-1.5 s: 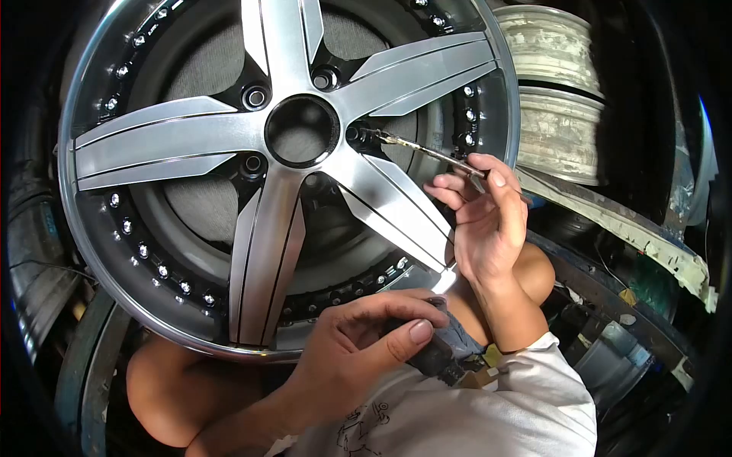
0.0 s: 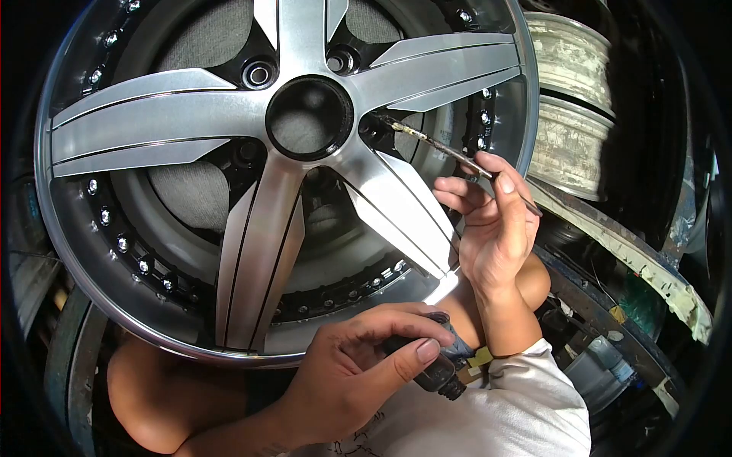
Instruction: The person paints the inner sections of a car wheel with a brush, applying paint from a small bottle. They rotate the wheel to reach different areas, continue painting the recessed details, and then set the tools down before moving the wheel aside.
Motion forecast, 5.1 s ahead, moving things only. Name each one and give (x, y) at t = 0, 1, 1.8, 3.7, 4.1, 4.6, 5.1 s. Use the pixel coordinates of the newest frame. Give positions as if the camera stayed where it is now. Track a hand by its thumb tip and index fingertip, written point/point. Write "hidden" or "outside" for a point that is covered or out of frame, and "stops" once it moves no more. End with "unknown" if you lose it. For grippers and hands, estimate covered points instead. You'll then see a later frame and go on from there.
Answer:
thin brown paintbrush: (460, 158) (461, 160) (477, 169) hidden (478, 182) (478, 181) (486, 186)
small black paint bottle: (430, 368) (430, 369) (431, 356) (435, 383) stops
left hand: (431, 351)/(448, 342) (431, 351)/(449, 344) (428, 334)/(442, 320) (433, 364)/(447, 354) (433, 365)/(445, 354) (435, 364)/(446, 354) (431, 364)/(441, 350)
right hand: (507, 178)/(479, 154) (510, 179)/(482, 157) (521, 188)/(489, 162) unknown

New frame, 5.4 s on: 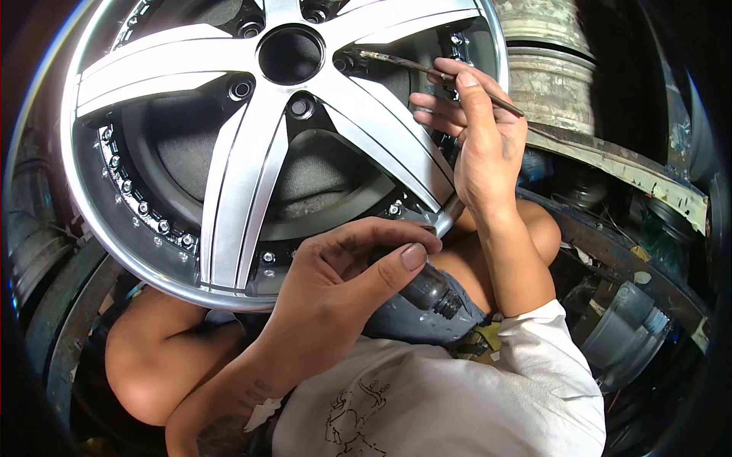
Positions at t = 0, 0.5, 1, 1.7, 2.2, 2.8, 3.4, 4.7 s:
silver and black five-spoke car wheel: (289, 56) (289, 56) (289, 56) (289, 56) (289, 56) (289, 56) (335, 58) (291, 55)
thin brown paintbrush: (439, 74) (439, 73) (438, 72) (438, 73) (438, 72) (468, 60) hidden (473, 90)
small black paint bottle: (424, 287) (424, 285) (424, 286) (424, 286) (425, 288) (422, 289) (459, 269) (139, 162)
left hand: (415, 254)/(429, 247) (414, 252)/(429, 245) (414, 256)/(430, 248) (415, 255)/(431, 248) (416, 257)/(431, 250) (414, 255)/(427, 252) (456, 230)/(465, 220) (93, 141)/(131, 101)

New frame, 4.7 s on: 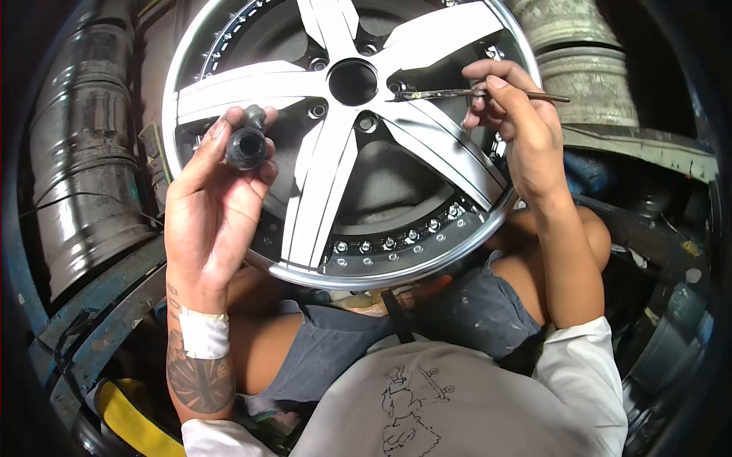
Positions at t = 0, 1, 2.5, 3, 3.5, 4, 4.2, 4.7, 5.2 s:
thin brown paintbrush: (480, 93) (423, 78) stops
small black paint bottle: (246, 149) (411, 248) (414, 247) (412, 251) (414, 255) stops
left hand: (214, 132)/(240, 112) (413, 220)/(433, 225) (418, 226)/(435, 230) (417, 227)/(433, 233) (418, 231)/(435, 237) stops
right hand: (498, 80)/(468, 76) (411, 77)/(400, 68) (410, 83)/(396, 67) (413, 85)/(395, 69) (411, 81)/(396, 65) stops

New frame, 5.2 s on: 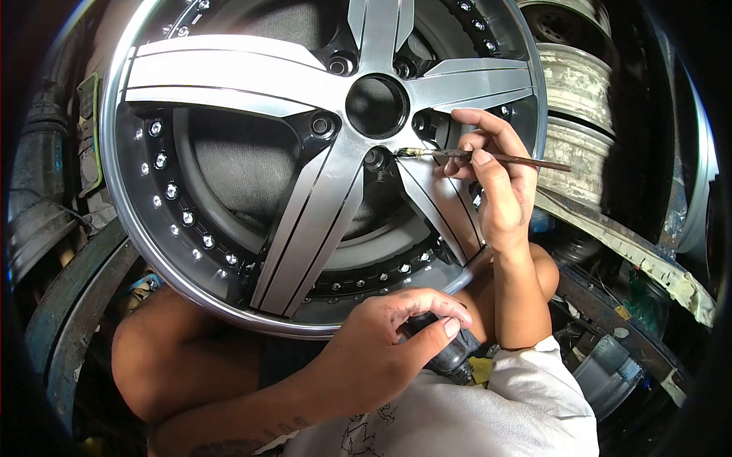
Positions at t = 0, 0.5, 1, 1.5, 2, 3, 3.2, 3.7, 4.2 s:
thin brown paintbrush: (480, 155) (480, 156) (481, 160) (505, 147) (533, 137) (587, 239) (541, 247) (463, 197) (445, 205)
small black paint bottle: (444, 349) (445, 351) (446, 352) (446, 353) (448, 353) (31, 200) hidden hidden hidden
right hand: (475, 154)/(459, 116) (474, 155)/(458, 118) (471, 160)/(456, 121) (516, 146)/(495, 105) (552, 137)/(528, 102) (604, 215)/(592, 207) (548, 249)/(508, 241) (465, 229)/(444, 217) (455, 230)/(440, 221)

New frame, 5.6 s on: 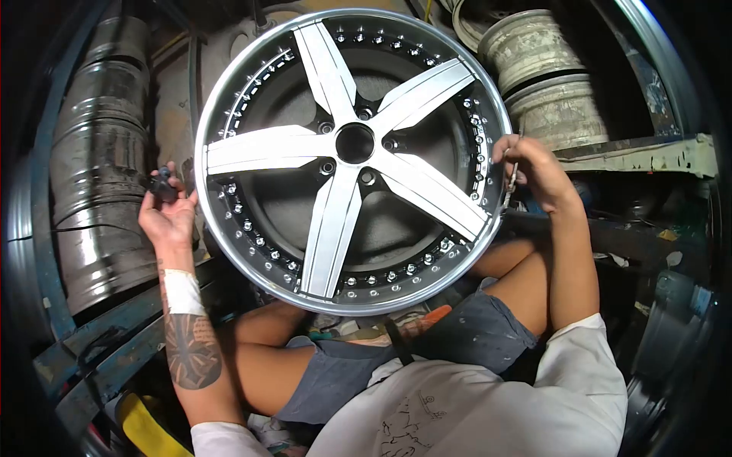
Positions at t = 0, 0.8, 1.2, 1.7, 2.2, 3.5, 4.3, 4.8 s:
thin brown paintbrush: (514, 171) (488, 152) (492, 78) (512, 96) (443, 141) (422, 166) (423, 164) (423, 159)
small black paint bottle: (162, 189) (168, 198) (187, 246) (145, 234) (184, 191) (205, 203) (202, 207) (198, 206)
left hand: (151, 186)/(156, 169) (161, 193)/(166, 178) (181, 235)/(186, 220) (145, 225)/(145, 204) (185, 175)/(196, 152) (206, 188)/(219, 161) (207, 185)/(220, 162) (201, 185)/(213, 161)
right hand: (512, 148)/(500, 162) (498, 120)/(491, 137) (494, 61)/(485, 73) (538, 84)/(502, 81) (481, 109)/(442, 121) (414, 161)/(403, 156) (416, 158)/(405, 154) (426, 149)/(414, 149)

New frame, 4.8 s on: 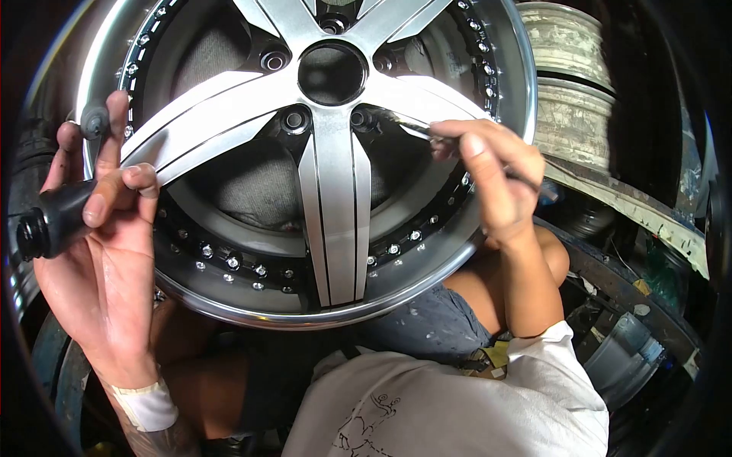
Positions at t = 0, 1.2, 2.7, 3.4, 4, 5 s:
thin brown paintbrush: (460, 146) (551, 162) (436, 106) (416, 105) stops
small black paint bottle: (60, 218) (50, 162) hidden hidden hidden hidden
left hand: (59, 173)/(83, 115) (42, 141)/(52, 133) unknown
right hand: (473, 135)/(447, 124) (565, 153)/(543, 138) (427, 105)/(409, 93) (391, 112)/(382, 101) stops

